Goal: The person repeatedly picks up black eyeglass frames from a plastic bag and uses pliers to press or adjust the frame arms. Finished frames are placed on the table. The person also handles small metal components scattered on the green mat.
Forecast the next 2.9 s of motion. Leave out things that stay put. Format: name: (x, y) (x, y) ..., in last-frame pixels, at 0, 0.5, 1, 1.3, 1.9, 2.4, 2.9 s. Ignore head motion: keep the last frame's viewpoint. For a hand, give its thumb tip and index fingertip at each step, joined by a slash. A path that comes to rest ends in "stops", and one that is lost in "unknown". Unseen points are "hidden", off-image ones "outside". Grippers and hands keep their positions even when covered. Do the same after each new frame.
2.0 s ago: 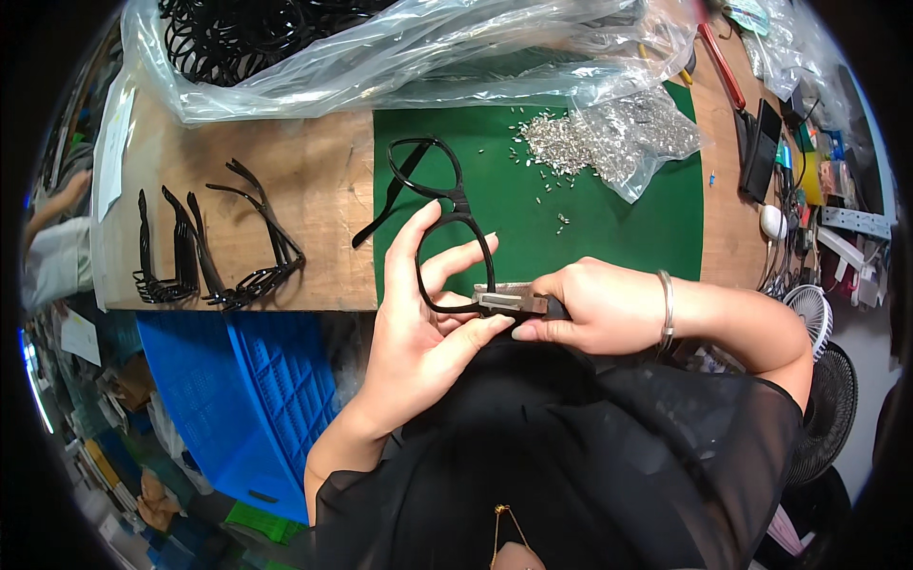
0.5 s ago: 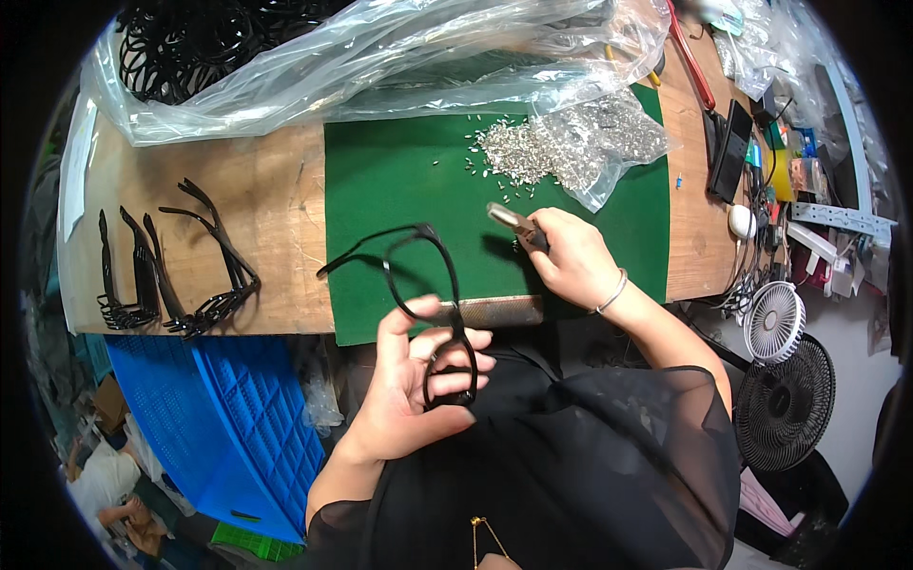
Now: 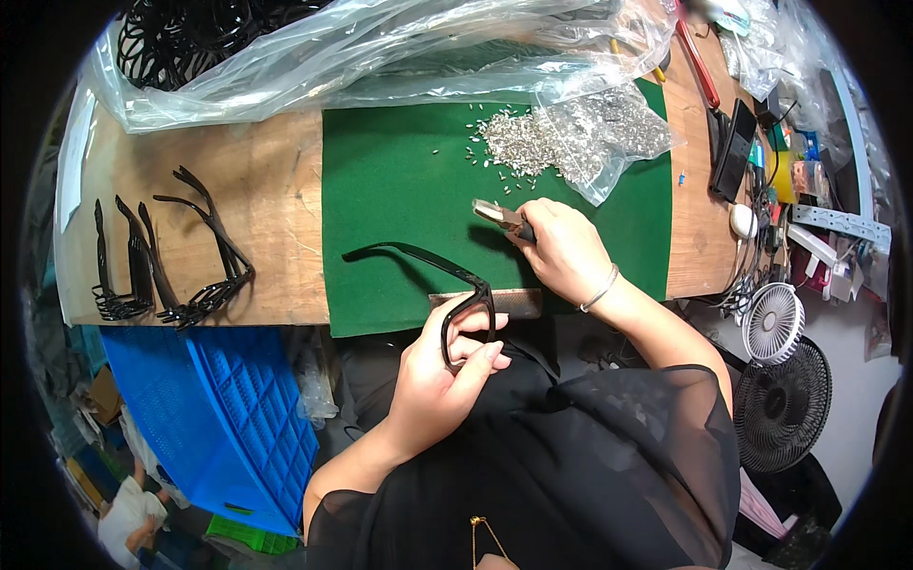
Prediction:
metal pliers: (511, 221) (523, 209) (543, 231) (530, 247) (513, 337) (501, 352) (533, 279)
black eyeglass frame: (482, 313) (491, 310) (475, 308) (475, 303) (452, 350) (441, 380) (288, 330)
left hand: (490, 347)/(477, 296) (498, 344)/(485, 294) (491, 342)/(472, 291) (501, 342)/(476, 292) (463, 412)/(462, 352) (455, 402)/(467, 367) (331, 355)/(322, 316)
right hand: (517, 238)/(526, 223) (528, 227)/(534, 216) (509, 254)/(516, 243) (484, 281)/(494, 272) (509, 360)/(507, 330) (508, 352)/(494, 320) (521, 305)/(516, 273)

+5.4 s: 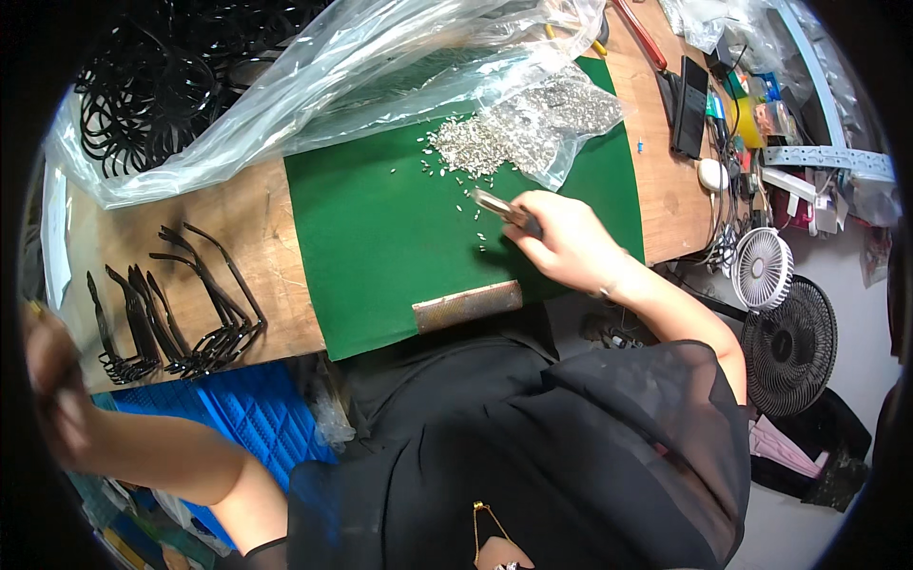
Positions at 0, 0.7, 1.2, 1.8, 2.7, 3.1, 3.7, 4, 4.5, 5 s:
metal pliers: (515, 215) (474, 192) (492, 253) (466, 265) (488, 309) (498, 212) (470, 206) (493, 263) (468, 242) (488, 335)
black eyeglass frame: hidden (371, 244) (371, 242) (379, 237) (388, 253) (376, 290) (434, 327) (448, 306) (450, 319) (445, 367)
right hand: (517, 240)/(516, 222) (478, 212)/(488, 200) (450, 306)/(459, 293) (448, 330)/(448, 320) (492, 342)/(496, 320) (501, 236)/(504, 223) (480, 215)/(484, 202) (452, 294)/(458, 281) (439, 297)/(448, 288) (490, 357)/(480, 330)

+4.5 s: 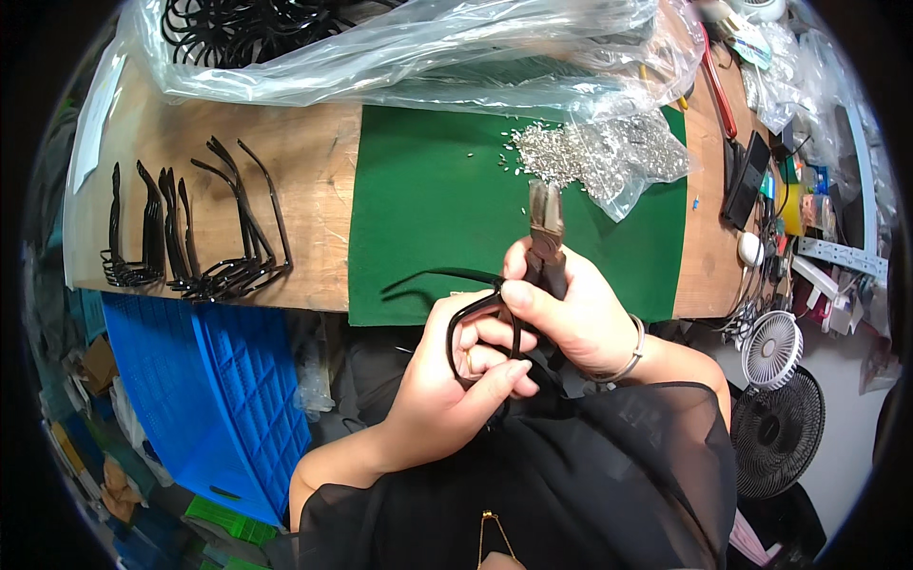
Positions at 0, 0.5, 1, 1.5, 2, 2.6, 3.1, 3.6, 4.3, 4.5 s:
metal pliers: (545, 242) (530, 340) (524, 345) (532, 296) (537, 273) (544, 253) (551, 249) (552, 230) (547, 242) (546, 249)
black eyeglass frame: (502, 313) (482, 362) (456, 375) (334, 321) (237, 281) (255, 280) hidden hidden hidden hidden
stack of black eyeglass frames: (225, 278) (225, 278) (225, 278) (225, 278) (225, 278) (228, 276) (143, 241) (125, 268) stops
left hand: (516, 369)/(500, 293) (484, 411)/(486, 354) (478, 387)/(486, 360) (405, 360)/(352, 305) (255, 291)/(258, 273) (264, 291)/(236, 255) (163, 255)/(150, 233) (156, 230)/(159, 203) (315, 46)/(296, 57) (311, 49)/(292, 66)
right hand: (504, 288)/(508, 282) (525, 363)/(523, 333) (521, 345)/(523, 321) (519, 299)/(515, 276) (531, 286)/(530, 263) (538, 272)/(542, 248) (537, 265)/(542, 243) (536, 247)/(543, 232) (537, 264)/(546, 241) (537, 269)/(546, 246)

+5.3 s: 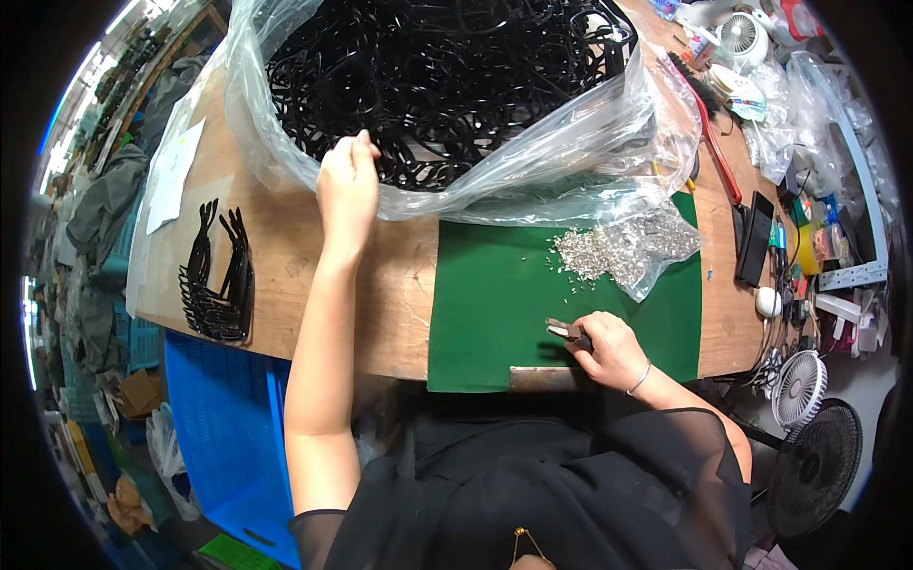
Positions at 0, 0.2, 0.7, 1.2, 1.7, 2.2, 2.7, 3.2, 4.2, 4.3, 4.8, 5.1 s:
metal pliers: (573, 335) (577, 339) (576, 343) (580, 339) (559, 334) (578, 306) (563, 307) (600, 350) (600, 337) (599, 338) (595, 346) (607, 362)
black eyeglass frame: hidden hidden (416, 87) (484, 147) (483, 288) (496, 312) (512, 310) (510, 301) (519, 295) (519, 295) (521, 297) (525, 306)
left hand: (360, 137)/(368, 154) (375, 172)/(353, 154) (404, 90)/(398, 102) (451, 110)/(469, 132) (505, 390)/(433, 280) (534, 391)/(476, 316) (541, 390)/(488, 314) (556, 379)/(496, 318) (566, 379)/(498, 310) (565, 379)/(498, 309) (566, 380)/(496, 309) (555, 396)/(499, 311)
right hand: (575, 349)/(580, 333) (577, 351)/(581, 335) (581, 355)/(580, 337) (583, 353)/(583, 336) (571, 337)/(570, 302) (580, 319)/(583, 307) (572, 316)/(578, 305) (561, 366)/(567, 355) (565, 367)/(554, 357) (566, 367)/(554, 357) (562, 374)/(555, 355) (584, 389)/(580, 370)

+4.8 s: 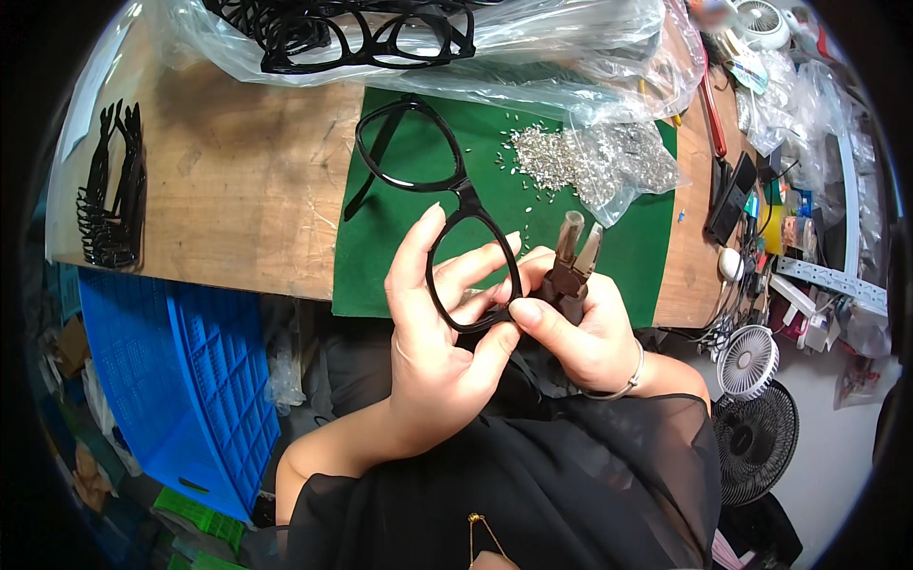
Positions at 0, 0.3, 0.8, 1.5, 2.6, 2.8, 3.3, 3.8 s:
metal pliers: (566, 279) (574, 300) (522, 335) (543, 232) (557, 279) (550, 260) (569, 311) (521, 350)
black eyeglass frame: (466, 195) (474, 207) (500, 220) (453, 265) (506, 308) (505, 309) (493, 339) (472, 374)
left hand: (519, 319)/(428, 207) (503, 341)/(433, 211) (508, 348)/(448, 216) (469, 349)/(430, 270) (509, 345)/(488, 296) (511, 346)/(492, 296) (493, 386)/(488, 322) (481, 409)/(485, 361)
right hand: (516, 312)/(507, 283) (541, 334)/(536, 305) (518, 359)/(523, 331) (542, 250)/(548, 235) (512, 291)/(520, 282) (509, 282)/(515, 274) (533, 330)/(537, 302) (525, 352)/(523, 331)

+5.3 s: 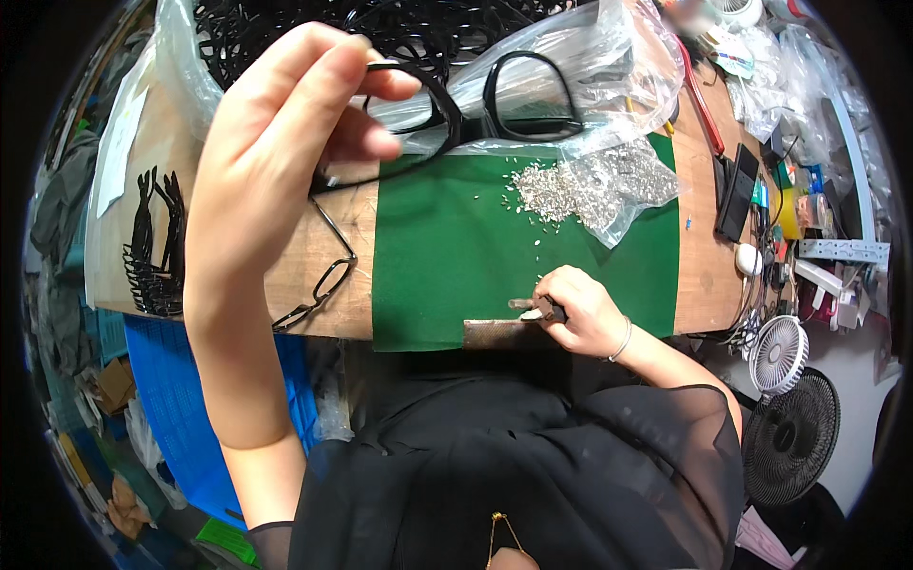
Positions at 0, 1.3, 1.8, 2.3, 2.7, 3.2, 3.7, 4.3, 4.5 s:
metal pliers: (545, 309) (534, 278) (590, 308) (561, 295) (539, 363) (537, 352) (542, 279) (545, 281) (567, 306)
black eyeglass frame: (471, 125) (478, 254) (491, 250) (493, 247) (474, 264) (478, 260) (470, 312) (499, 333) (519, 330)
left hand: (345, 50)/(375, 74) (524, 353)/(458, 257) (541, 344)/(475, 264) (536, 352)/(461, 251) (527, 374)/(439, 263) (512, 359)/(456, 260) (503, 383)/(466, 318) (506, 360)/(491, 333) (531, 362)/(514, 319)
right hand: (543, 312)/(545, 303) (542, 287)/(548, 273) (543, 326)/(551, 316) (535, 332)/(533, 333) (540, 391)/(542, 371) (536, 376)/(534, 356) (553, 295)/(555, 280) (543, 294)/(550, 282) (531, 316)/(537, 307)

